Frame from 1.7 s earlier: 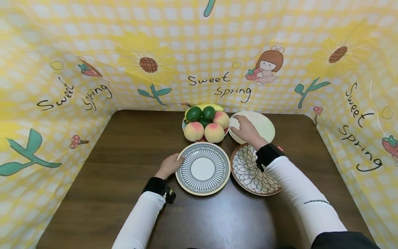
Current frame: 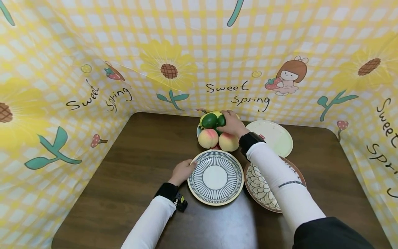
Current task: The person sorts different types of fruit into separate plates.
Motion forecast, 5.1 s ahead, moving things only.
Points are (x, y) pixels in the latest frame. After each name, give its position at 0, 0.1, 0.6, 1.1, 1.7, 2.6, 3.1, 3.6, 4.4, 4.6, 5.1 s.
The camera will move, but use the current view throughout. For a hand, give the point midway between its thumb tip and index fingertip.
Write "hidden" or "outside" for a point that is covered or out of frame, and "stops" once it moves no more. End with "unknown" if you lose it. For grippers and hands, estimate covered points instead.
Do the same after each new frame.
green lime: (223, 120) (222, 121) (222, 121) (222, 121) (225, 121) (225, 122) (225, 123) (223, 124) (222, 128) (221, 129) (220, 135)
right hand: (213, 119) (212, 120) (214, 120) (214, 120) (216, 119) (216, 120) (216, 121) (214, 122) (213, 126) (212, 126) (210, 131)

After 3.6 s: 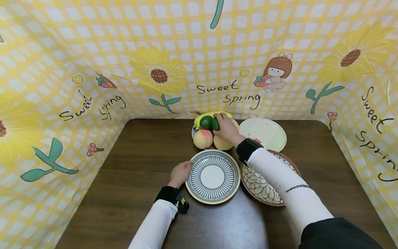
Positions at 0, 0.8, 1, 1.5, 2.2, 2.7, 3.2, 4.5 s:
green lime: (216, 124) (215, 128) (214, 129) (213, 134) (211, 144) (211, 155) (212, 164) (216, 173)
right hand: (207, 122) (206, 126) (205, 127) (203, 132) (201, 142) (202, 153) (202, 162) (206, 173)

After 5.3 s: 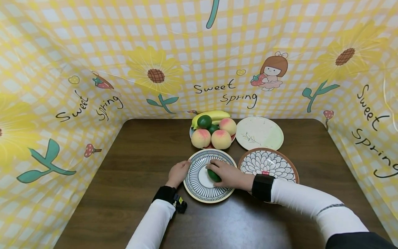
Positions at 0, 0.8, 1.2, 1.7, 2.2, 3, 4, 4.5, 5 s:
right hand: (203, 175) (205, 174) (217, 163) (252, 156) (270, 161) (238, 130) (196, 119) (191, 120) (193, 120)

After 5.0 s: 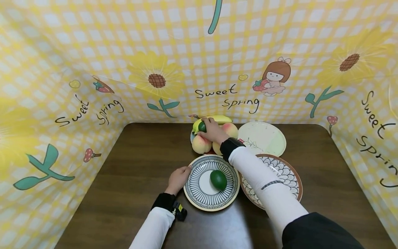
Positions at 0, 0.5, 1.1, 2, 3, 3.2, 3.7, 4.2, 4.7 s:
green lime: (203, 127) (205, 126) (206, 129) (202, 150) (201, 183) (202, 186) (203, 189) stops
right hand: (194, 125) (195, 124) (197, 126) (192, 149) (192, 184) (193, 188) (194, 193) (195, 192) (190, 150)

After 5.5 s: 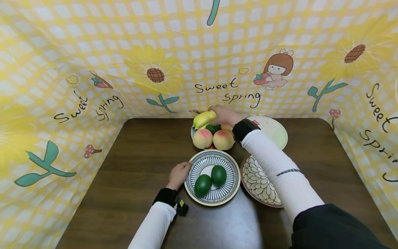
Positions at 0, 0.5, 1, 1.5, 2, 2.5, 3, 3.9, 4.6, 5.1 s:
green lime: (213, 129) (213, 129) (209, 127) (210, 125) (209, 119) (209, 113) (213, 110) (203, 149) (199, 168) (200, 167)
right hand: (203, 117) (205, 128) (206, 130) (206, 128) (201, 120) (201, 112) (204, 110) (193, 149) (191, 168) (191, 168)

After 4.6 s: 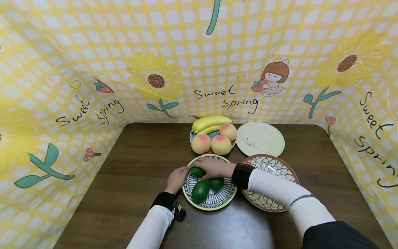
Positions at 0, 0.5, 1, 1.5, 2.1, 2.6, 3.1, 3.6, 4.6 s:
left hand: (184, 168) (184, 168) (184, 168) (184, 168) (184, 166) (183, 166) (188, 139) (204, 142) (204, 141)
right hand: (189, 172) (190, 171) (193, 168) (210, 163) (288, 171) (283, 181) stops

